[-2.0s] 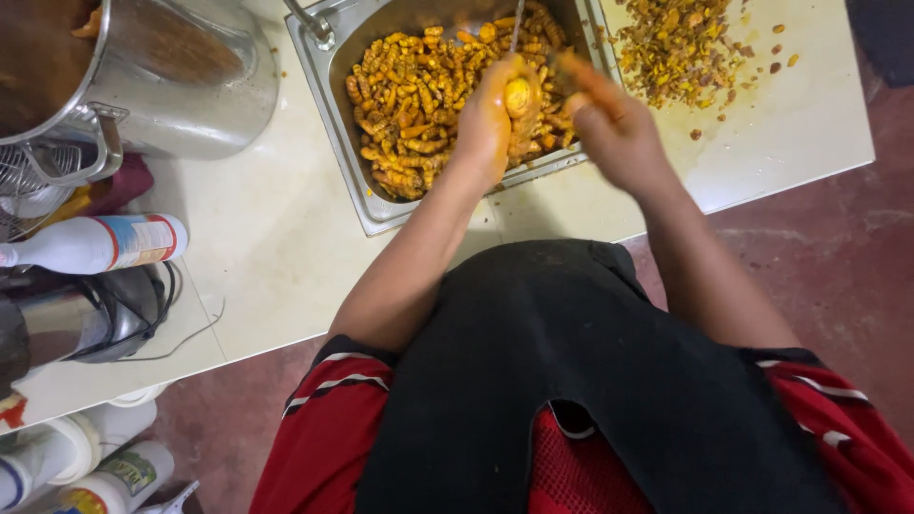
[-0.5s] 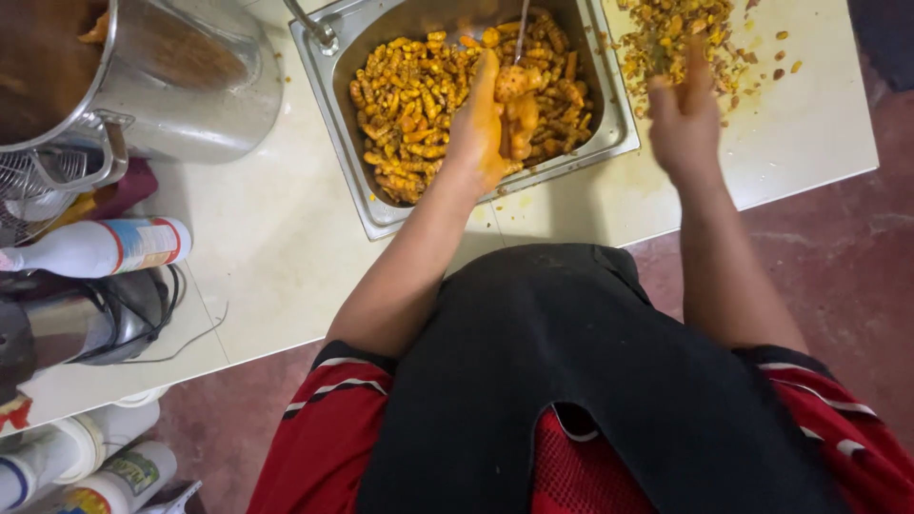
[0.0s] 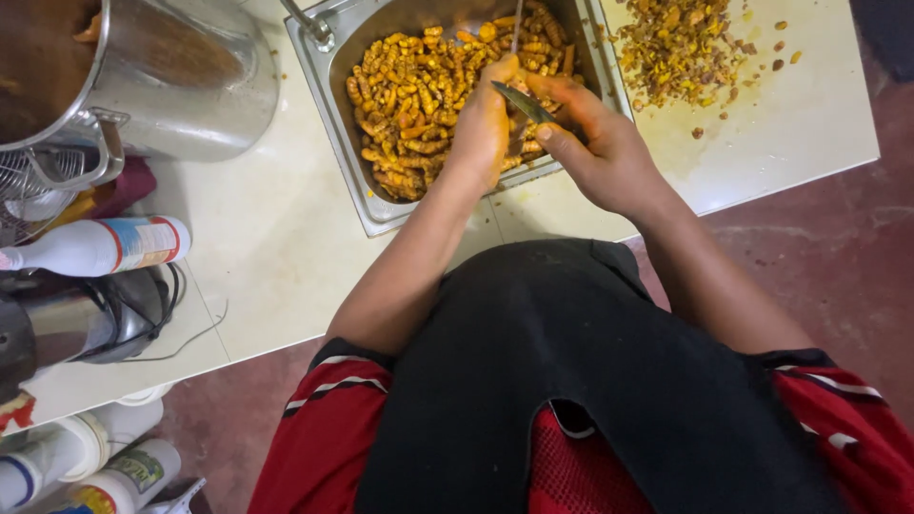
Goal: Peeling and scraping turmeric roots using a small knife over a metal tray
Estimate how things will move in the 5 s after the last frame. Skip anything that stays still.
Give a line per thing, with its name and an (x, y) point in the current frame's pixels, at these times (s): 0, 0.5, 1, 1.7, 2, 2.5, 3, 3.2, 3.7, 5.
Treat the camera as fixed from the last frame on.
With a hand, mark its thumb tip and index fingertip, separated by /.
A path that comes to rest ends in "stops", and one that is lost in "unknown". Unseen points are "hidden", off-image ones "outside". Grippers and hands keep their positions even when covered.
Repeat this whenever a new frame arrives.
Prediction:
small dark-handled knife: (551, 123) (564, 107) (562, 111) (539, 135) (555, 133) (630, 92) (535, 123) (538, 123) (538, 120) (543, 127)
thick knobby turmeric root: (514, 91) (534, 97) (520, 94) (512, 95) (516, 98) (522, 87) (515, 87) (513, 92) (516, 91) (504, 99)
left hand: (504, 63)/(519, 76) (514, 67)/(550, 100) (497, 62)/(518, 96) (501, 76)/(527, 94) (497, 77)/(511, 98) (496, 51)/(530, 83) (495, 61)/(526, 75) (493, 71)/(513, 74) (496, 72)/(521, 97) (501, 40)/(509, 106)
right hand: (542, 131)/(534, 79) (559, 102)/(557, 80) (560, 118)/(552, 69) (534, 139)/(528, 102) (548, 130)/(537, 84) (610, 88)/(635, 25) (528, 133)/(533, 76) (531, 131)/(525, 86) (536, 129)/(534, 87) (536, 141)/(525, 89)

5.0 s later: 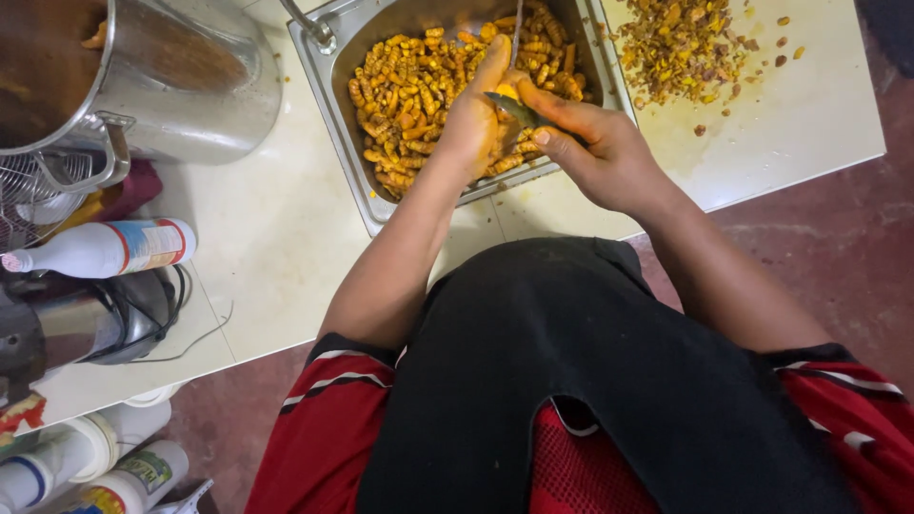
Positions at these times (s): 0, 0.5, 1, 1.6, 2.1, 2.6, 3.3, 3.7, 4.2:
small dark-handled knife: (544, 124) (603, 90) (567, 108) (543, 115) (664, 79) (638, 120) (632, 131) (633, 137) (606, 100)
thick knobby turmeric root: (504, 97) (496, 107) (519, 75) (516, 79) (313, 46) hidden hidden hidden hidden
small orange turmeric root: hidden hidden hidden hidden hidden hidden (448, 66) (536, 16) (515, 47)
left hand: (501, 38)/(509, 104) (483, 56)/(501, 119) (492, 39)/(524, 80) (493, 51)/(525, 74) (351, 24)/(332, 13) (386, 82)/(372, 65) (437, 63)/(446, 50) outside/(549, 8) (505, 2)/(511, 43)
right hand: (537, 137)/(526, 87) (593, 99)/(601, 36) (558, 115)/(566, 53) (538, 123)/(536, 79) (660, 73)/(663, 16) (628, 114)/(643, 76) (632, 125)/(640, 101) (626, 125)/(632, 101) (600, 105)/(603, 75)

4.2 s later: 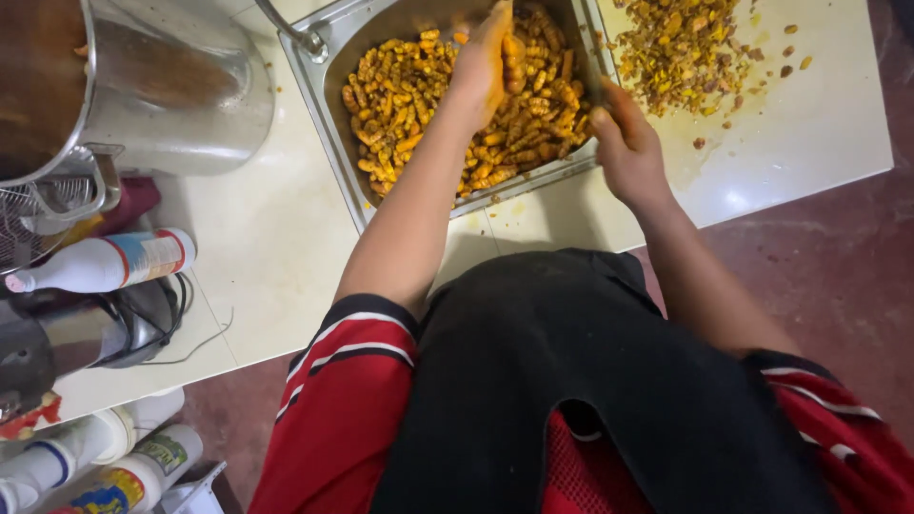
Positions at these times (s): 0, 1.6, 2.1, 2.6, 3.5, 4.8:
small dark-handled knife: (606, 109) (628, 102) (631, 121) (625, 128) (620, 130) (637, 91)
long branched turmeric root: hidden hidden hidden hidden (503, 65) (503, 100)
left hand: (501, 4)/(508, 46) (503, 10)/(521, 15) unknown
right hand: (599, 114)/(603, 82) (627, 91)/(642, 60) (632, 113)/(646, 77) (639, 108)/(646, 80) (622, 114)/(623, 95) (628, 78)/(639, 32)

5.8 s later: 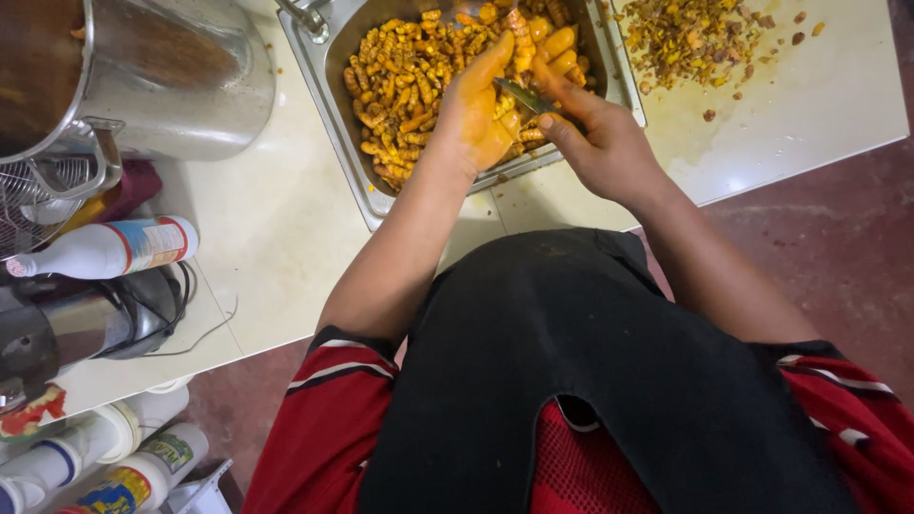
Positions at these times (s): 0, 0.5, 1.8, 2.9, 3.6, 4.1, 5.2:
small dark-handled knife: (550, 111) (563, 100) (557, 116) (575, 147) (571, 144) (683, 74) (573, 113)
long branched turmeric root: (518, 60) (523, 66) (513, 43) (519, 53) (531, 42) (522, 8) (522, 50)
left hand: (510, 35)/(547, 25) (507, 47)/(534, 44) (498, 28)/(501, 2) (505, 35)/(516, 19) (514, 29)/(532, 8) outside outside
right hand: (544, 118)/(541, 63) (564, 101)/(551, 49) (552, 127)/(541, 76) (557, 122)/(535, 76) (559, 108)/(550, 64) (688, 35)/outside (555, 83)/(542, 39)

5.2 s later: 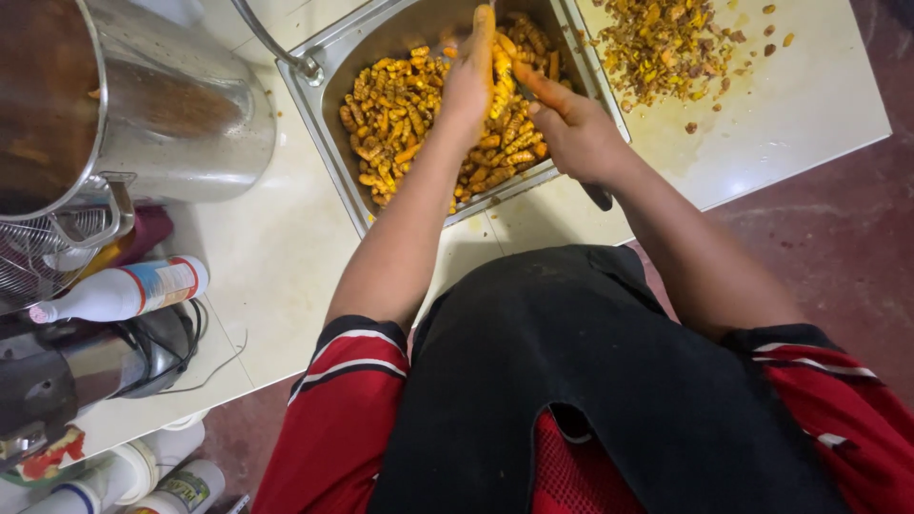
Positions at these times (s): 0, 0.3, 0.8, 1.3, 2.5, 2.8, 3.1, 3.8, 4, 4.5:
small dark-handled knife: (554, 133) (548, 141) (650, 88) (600, 143) (567, 107) (641, 82) (592, 101) (530, 125) (533, 118) (646, 82)
long branched turmeric root: (501, 77) (502, 79) (502, 46) (499, 53) (518, 92) (499, 83) (498, 78) (501, 69) (505, 74) (492, 86)
left hand: (480, 15)/(488, 14) (479, 24)/(510, 56) (510, 28)/(517, 29) (488, 3)/(507, 42) (512, 61)/(525, 83) (497, 54)/(511, 63) (489, 44)/(498, 61) (483, 43)/(508, 44) (489, 46)/(518, 57) (484, 64)/(492, 64)
right hand: (534, 106)/(519, 66) (535, 105)/(521, 68) (655, 46)/(660, 19) (579, 121)/(575, 99) (548, 74)/(540, 35) (638, 43)/(635, 0) (576, 76)/(586, 26) (522, 122)/(514, 80) (529, 117)/(519, 80) (645, 35)/outside

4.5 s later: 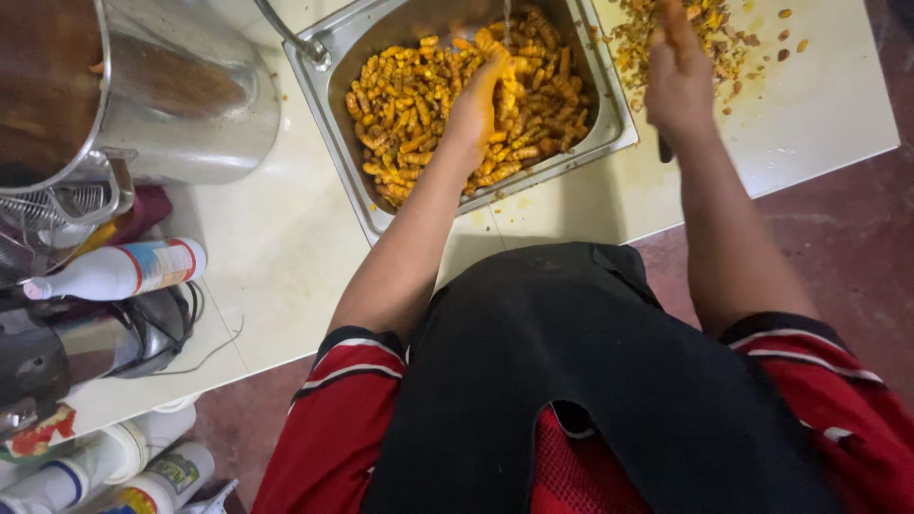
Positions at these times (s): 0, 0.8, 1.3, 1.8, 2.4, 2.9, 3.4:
small dark-handled knife: (661, 83) (627, 128) (643, 122) (616, 134) (613, 113) (611, 123) (611, 120)
long branched turmeric root: (506, 80) (516, 20) (502, 49) (501, 77) (518, 90) hidden hidden
left hand: (499, 57)/(506, 58) outside/(519, 6) (512, 29)/(511, 25) (501, 72)/(493, 96) (517, 97)/(509, 83) unknown
right hand: (664, 35)/outside (624, 91)/(611, 92) (615, 88)/(615, 89) (581, 105)/(592, 84) (595, 106)/(584, 88) (595, 114)/(589, 107) (593, 108)/(589, 98)

